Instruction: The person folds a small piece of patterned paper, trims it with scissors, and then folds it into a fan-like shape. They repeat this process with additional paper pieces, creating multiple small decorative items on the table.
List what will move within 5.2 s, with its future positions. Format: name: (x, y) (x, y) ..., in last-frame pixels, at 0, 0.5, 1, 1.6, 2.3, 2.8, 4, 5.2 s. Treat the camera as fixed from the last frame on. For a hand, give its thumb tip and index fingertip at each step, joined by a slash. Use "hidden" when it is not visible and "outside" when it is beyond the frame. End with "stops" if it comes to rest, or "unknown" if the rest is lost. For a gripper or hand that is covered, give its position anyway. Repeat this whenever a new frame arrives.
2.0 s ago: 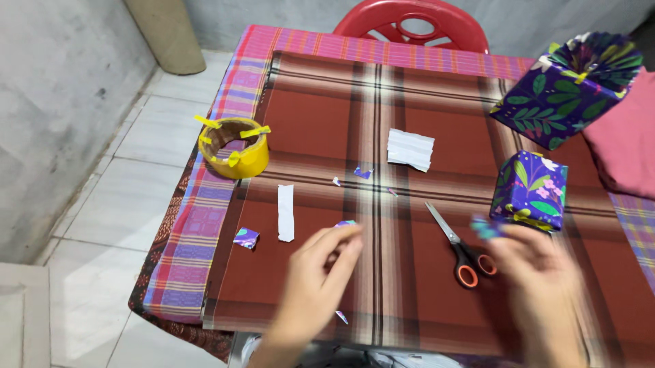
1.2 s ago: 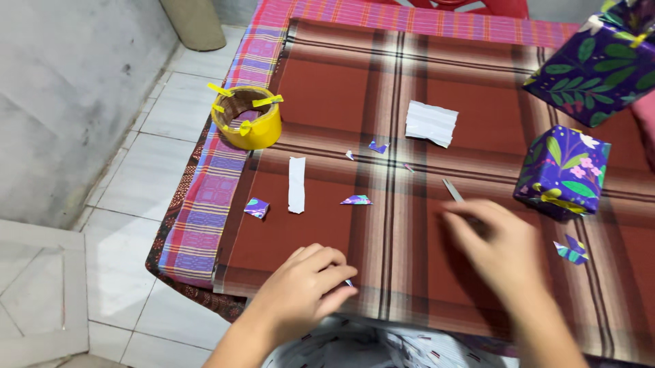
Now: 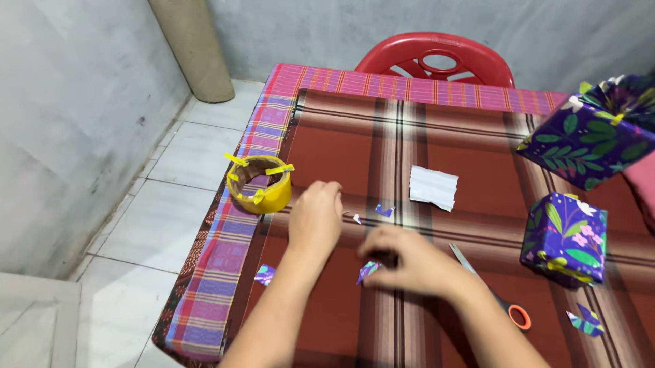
floral paper strip with white back: (307, 251) (307, 251) (307, 251) (307, 251) (307, 251) (307, 251) (307, 251) (370, 261)
leaf-shaped floral paper piece with white back: (368, 271) (388, 206) (400, 206) (389, 184) (406, 197) (400, 205) (400, 204) (341, 185)
left hand: (341, 189)/(340, 186) (379, 209)/(384, 210) (391, 219)/(392, 213) (381, 201)/(378, 199) (395, 211)/(396, 202) (387, 207)/(392, 209) (388, 207)/(389, 200) (356, 261)/(353, 254)
right hand: (369, 282)/(363, 257) (401, 220)/(398, 215) (406, 217)/(402, 205) (417, 204)/(413, 197) (410, 210)/(405, 200) (413, 210)/(403, 203) (417, 202)/(409, 198) (491, 279)/(488, 268)

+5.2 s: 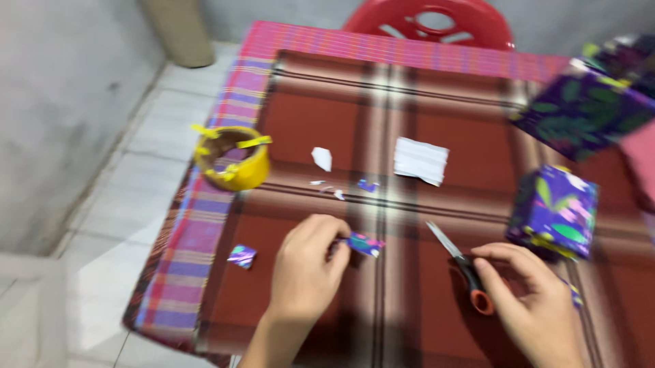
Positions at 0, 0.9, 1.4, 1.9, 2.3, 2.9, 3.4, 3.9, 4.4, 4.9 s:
pleated purple floral paper: (421, 162) (426, 163) (395, 251) (395, 269) (393, 277) (397, 279) (398, 271) (396, 196) (410, 199) (406, 189)
floral paper strip with white back: (358, 243) (302, 218) stops
left hand: (343, 244)/(341, 236) (359, 270)/(358, 260) (367, 246)/(365, 223) (375, 254)/(375, 237) (382, 263)/(385, 255) (388, 268)/(392, 260) (390, 259)/(393, 249) (398, 180)/(398, 173) (402, 180)/(405, 174) (398, 176)/(400, 171)
right hand: (483, 266)/(480, 254) (421, 181)/(426, 168) (410, 248)/(404, 237) (410, 259)/(408, 248) (401, 272)/(407, 238) (411, 270)/(413, 238) (410, 256)/(413, 226) (410, 178)/(413, 159) (423, 182)/(426, 164) (424, 179)/(426, 159)

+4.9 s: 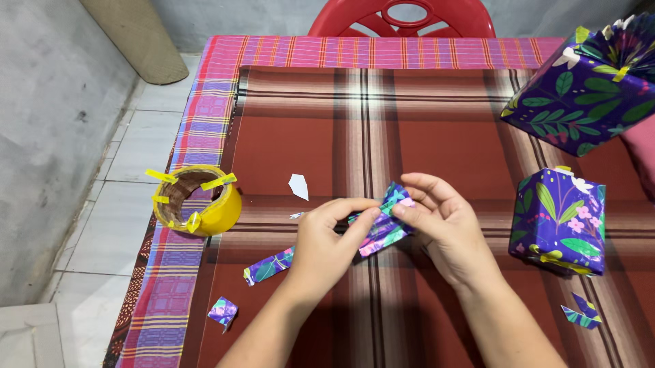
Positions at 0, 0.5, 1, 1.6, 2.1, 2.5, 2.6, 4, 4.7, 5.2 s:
pleated purple floral paper: (387, 221) (390, 218) (395, 218) (383, 207) (387, 206) (373, 199) (376, 200) (378, 206) (384, 212) (373, 212)
left hand: (374, 213)/(376, 206) (377, 215)/(378, 211) (385, 226)/(383, 214) (370, 213)/(368, 204) (382, 223)/(379, 211) (366, 209)/(366, 202) (368, 209)/(368, 203) (380, 221)/(379, 207) (380, 230)/(380, 214) (376, 225)/(370, 215)
right hand: (405, 210)/(405, 182) (404, 206)/(402, 187) (402, 205)/(403, 187) (396, 210)/(390, 199) (401, 202)/(396, 192) (392, 213)/(393, 190) (388, 213)/(388, 192) (395, 208)/(391, 200) (397, 209)/(390, 201) (393, 217)/(383, 205)

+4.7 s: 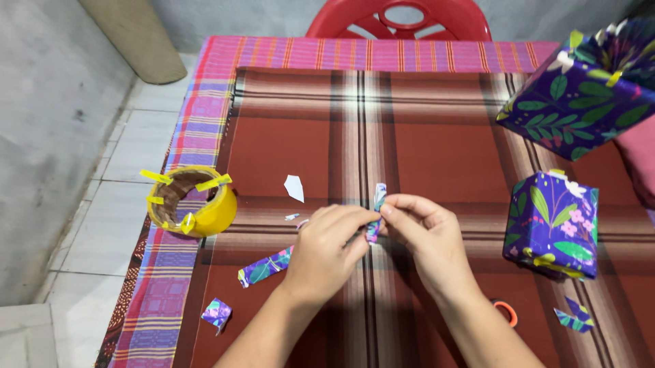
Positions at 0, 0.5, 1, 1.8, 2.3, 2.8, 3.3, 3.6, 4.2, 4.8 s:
pleated purple floral paper: (377, 213) (365, 213) (362, 213) (350, 215) (354, 195) (625, 271) (642, 295) (492, 194) (381, 196) (393, 189)
V-shaped floral paper cutout: (574, 316) (574, 316) (574, 316) (574, 316) (574, 316) (574, 316) (576, 307) (434, 198) (354, 202) (365, 197)
left hand: (372, 231)/(372, 215) (368, 226)/(363, 216) (367, 230)/(357, 204) (353, 219)/(354, 204) (346, 206)/(349, 194) (485, 284)/(485, 270) (558, 315)/(560, 307) (427, 208)/(421, 203) (368, 204)/(360, 196) (371, 204)/(377, 186)
right hand: (390, 210)/(383, 202) (386, 218)/(376, 206) (387, 221)/(382, 205) (373, 227)/(368, 215) (373, 211)/(371, 199) (639, 306)/(639, 297) outside (509, 221)/(513, 206) (395, 207)/(396, 199) (400, 203)/(398, 187)

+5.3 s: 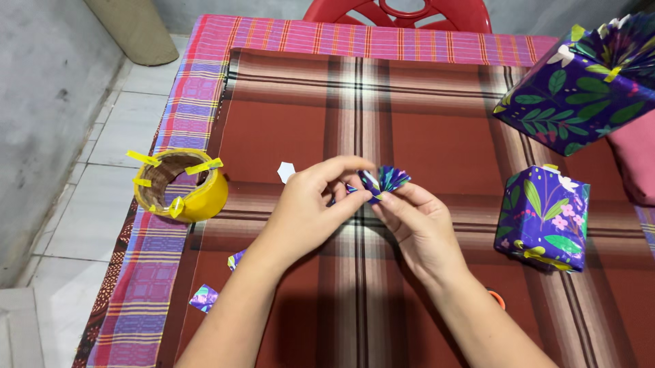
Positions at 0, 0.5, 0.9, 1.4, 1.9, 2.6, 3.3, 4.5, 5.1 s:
pleated purple floral paper: (385, 181) (378, 180) (392, 177) (402, 176) (409, 176) (402, 191) (405, 193) (400, 180) (401, 182)
V-shaped floral paper cutout: (366, 186) (362, 184) (388, 175) (401, 174) (401, 179) (384, 170) (395, 172) (391, 166) (371, 175)
left hand: (366, 196)/(371, 171) (366, 195)/(365, 162) (356, 171)/(346, 147) (392, 192)/(392, 177) (391, 191)/(381, 165) (374, 186)/(373, 171) (381, 193)/(380, 181) (364, 188)/(391, 173) (377, 185)/(381, 180)
right hand: (389, 197)/(384, 183) (385, 200)/(379, 184) (400, 189)/(397, 178) (413, 184)/(410, 174) (427, 177)/(419, 174) (413, 199)/(409, 182) (412, 197)/(409, 183) (412, 190)/(409, 175) (413, 190)/(412, 170)

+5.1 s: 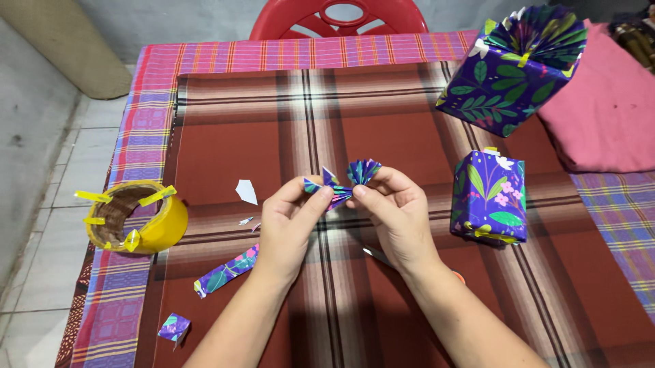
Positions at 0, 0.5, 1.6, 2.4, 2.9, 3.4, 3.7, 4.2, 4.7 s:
pleated purple floral paper: (350, 184) (356, 168) (359, 169) (334, 185) (324, 187) (322, 188) (321, 187) (339, 177) (340, 178)
V-shaped floral paper cutout: (320, 182) (317, 187) (331, 194) (331, 211) (330, 213) (327, 213) (328, 213) (325, 220) hidden
left hand: (326, 190)/(331, 185) (331, 190)/(328, 182) (343, 197)/(340, 193) (332, 193)/(335, 189) (321, 189)/(331, 193) (323, 187)/(319, 191) (320, 186)/(319, 193) (329, 197)/(335, 181) (339, 198)/(339, 184)
right hand: (362, 190)/(359, 172) (366, 180)/(365, 174) (365, 182)/(363, 179) (346, 200)/(346, 185) (339, 207)/(337, 181) (338, 206)/(339, 196) (336, 207)/(335, 195) (346, 199)/(345, 187) (362, 189)/(356, 181)

